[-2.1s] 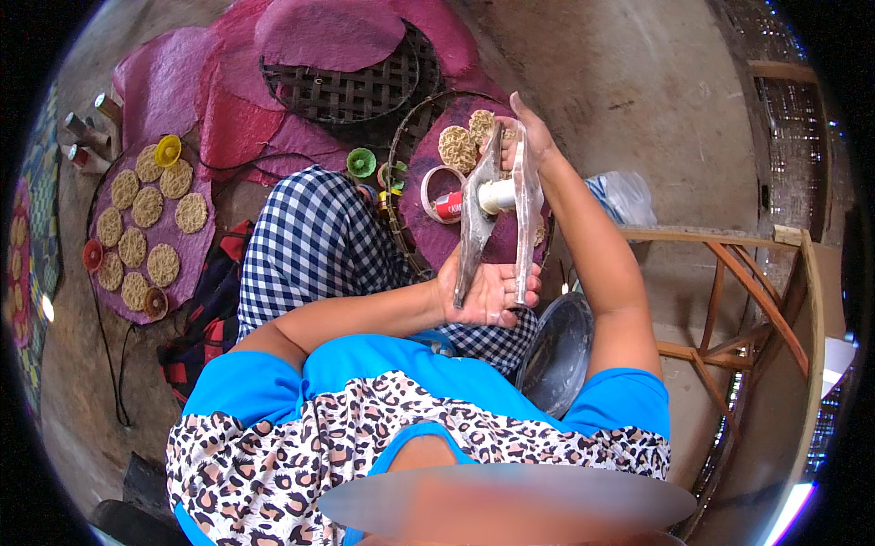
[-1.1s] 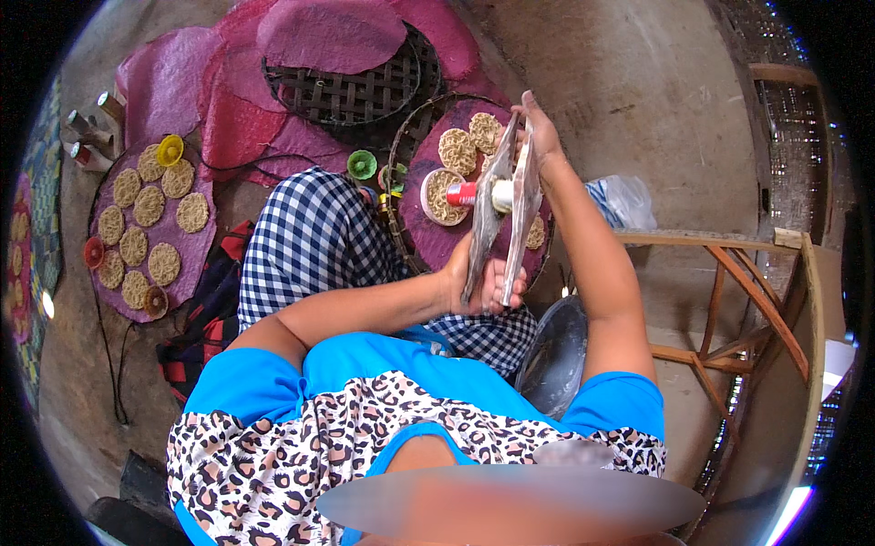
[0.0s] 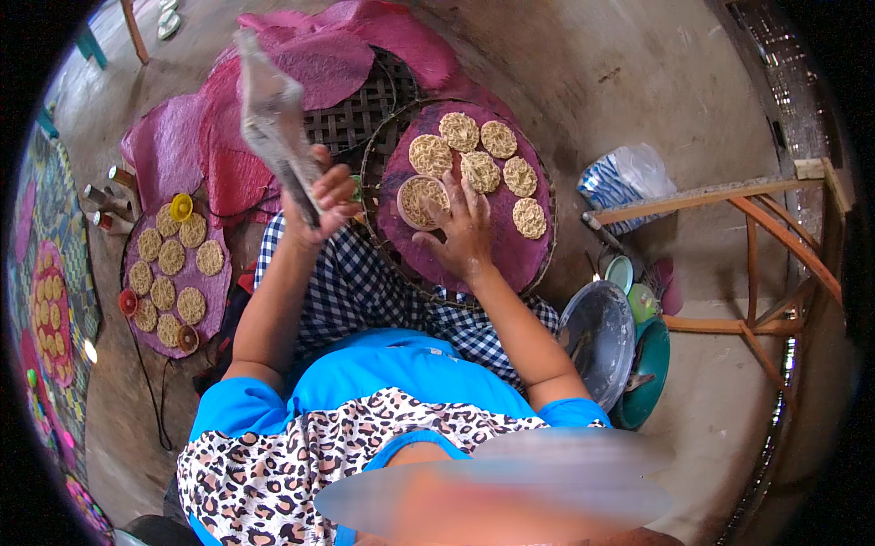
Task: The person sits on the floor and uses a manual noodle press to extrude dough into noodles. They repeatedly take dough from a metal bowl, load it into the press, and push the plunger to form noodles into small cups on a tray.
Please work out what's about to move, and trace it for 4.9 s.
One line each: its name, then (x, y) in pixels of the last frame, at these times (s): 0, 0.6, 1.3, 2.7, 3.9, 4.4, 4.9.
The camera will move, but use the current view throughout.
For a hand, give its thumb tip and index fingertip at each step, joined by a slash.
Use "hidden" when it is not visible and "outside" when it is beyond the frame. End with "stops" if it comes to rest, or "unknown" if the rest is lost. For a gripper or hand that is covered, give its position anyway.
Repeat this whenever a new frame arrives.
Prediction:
wooden press half with red cylinder: (262, 134) (253, 137) (254, 142) (408, 155) (489, 211) (512, 219) (506, 209)
wooden press half with plunger: (278, 116) (266, 121) (276, 118) (453, 156) (516, 204) (532, 212) (526, 209)
pale pink ring mold: (422, 202) (422, 202) (423, 203) (468, 213) stops
left hand: (299, 155)/(317, 148) (285, 161)/(303, 150) (289, 162)/(322, 154) (421, 199)/(469, 238) (509, 234)/(516, 260) (527, 247)/(531, 271) (516, 240)/(519, 275)
right hand: (419, 229)/(432, 195) (470, 169)/(477, 163) (410, 234)/(457, 174) (547, 191)/(523, 170) (478, 125)/(490, 136) (510, 139)/(521, 148) (525, 105)/(522, 123)

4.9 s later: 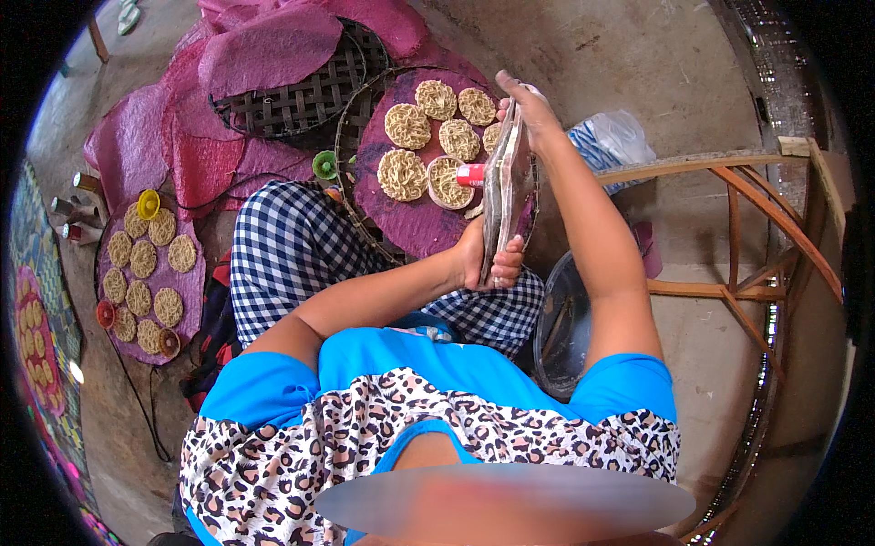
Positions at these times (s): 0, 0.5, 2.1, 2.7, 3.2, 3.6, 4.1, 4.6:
wooden press half with red cylinder: (491, 177) (443, 144) (278, 112) (300, 106) (551, 257) (528, 187) (497, 197) (488, 146)
wooden press half with plunger: (511, 177) (458, 132) (291, 93) (319, 85) (572, 274) (548, 194) (531, 188) (547, 229)
pale pink ring mold: (450, 182) hidden (452, 187) (432, 226) stops
left hand: (502, 209)/(508, 245) (465, 181)/(454, 205) (310, 134)/(308, 158) (322, 134)/(331, 169) (506, 250)/(498, 242) (523, 197)/(534, 169) (495, 203)/(508, 179) (510, 167)/(513, 139)
right hand: (508, 72)/(504, 90) (469, 161)/(468, 144) (436, 210)/(494, 159) (416, 254)/(476, 197) (644, 250)/(611, 220) (592, 211)/(562, 181) (538, 259)/(516, 231) (553, 259)/(519, 270)

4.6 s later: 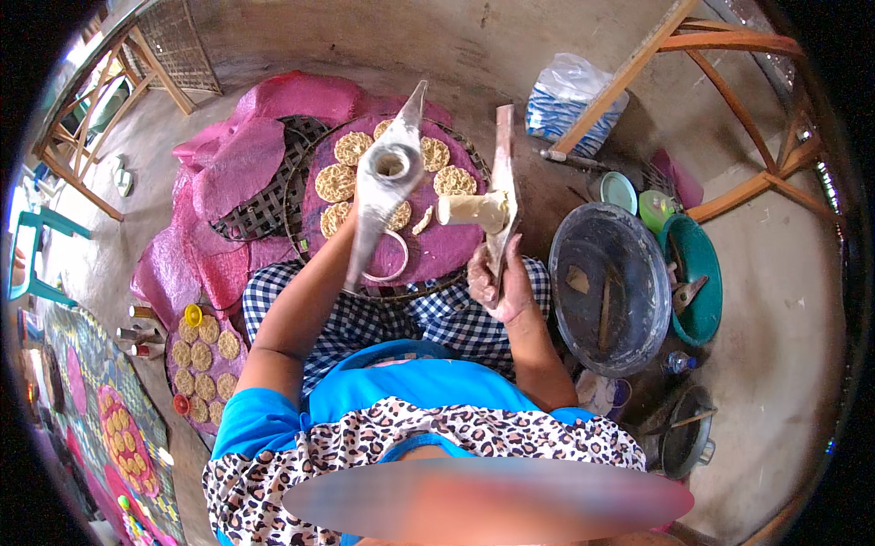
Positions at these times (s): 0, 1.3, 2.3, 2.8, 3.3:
wooden press half with red cylinder: (390, 167) (388, 246) (162, 258) (109, 335) (84, 325)
wooden press half with plunger: (495, 209) (438, 187) (263, 206) (171, 267) (157, 265)
small dough scrap: (422, 220) hidden (432, 219) (592, 267) hidden
left hand: (419, 173)/(411, 148) (413, 206)/(412, 193) (189, 221)/(183, 202) (116, 277)/(99, 270) (104, 274)/(94, 269)
right hand: (519, 236)/(484, 262) (423, 201)/(428, 187) (442, 208)/(443, 197) (592, 270)/(594, 262) (569, 279)/(570, 275)

